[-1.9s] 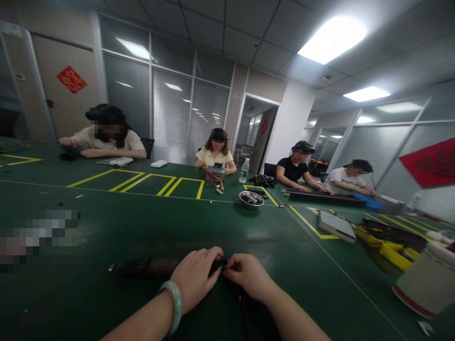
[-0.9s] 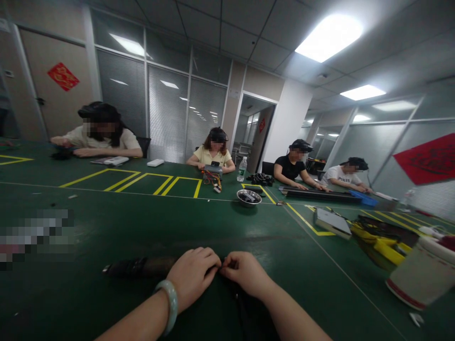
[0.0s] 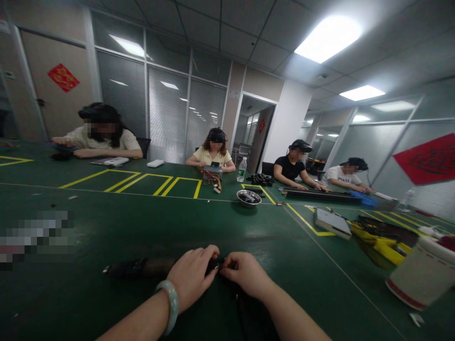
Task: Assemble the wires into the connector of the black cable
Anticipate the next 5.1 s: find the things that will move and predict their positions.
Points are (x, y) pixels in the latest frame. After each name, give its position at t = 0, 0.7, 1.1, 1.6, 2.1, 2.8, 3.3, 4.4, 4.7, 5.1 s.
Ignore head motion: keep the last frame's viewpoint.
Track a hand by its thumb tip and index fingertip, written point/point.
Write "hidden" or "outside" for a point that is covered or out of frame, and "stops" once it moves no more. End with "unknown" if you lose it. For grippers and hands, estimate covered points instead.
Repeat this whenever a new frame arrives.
left hand: (213, 268)/(218, 259) (213, 269)/(220, 263) (213, 271)/(220, 269) (212, 271)/(218, 266) (213, 270)/(219, 267) (213, 271)/(219, 268) (213, 271)/(218, 268) (214, 269)/(217, 255) (213, 270)/(219, 267) (214, 269)/(219, 261)

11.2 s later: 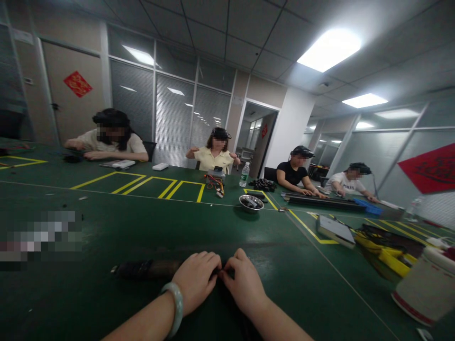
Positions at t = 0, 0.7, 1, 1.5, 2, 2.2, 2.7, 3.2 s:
black electric screwdriver with cable: (168, 270) (230, 254) (306, 259) (342, 266) stops
left hand: (214, 275)/(219, 273) (219, 278)/(233, 267) (218, 284)/(228, 268) (217, 285)/(226, 277) (216, 287)/(225, 277) stops
right hand: (226, 273)/(226, 274) (270, 262)/(271, 266) (349, 291)/(349, 305) (385, 296)/(392, 312) (382, 299)/(381, 312) (380, 299)/(385, 312) (385, 302)/(388, 313) (387, 301)/(389, 313)

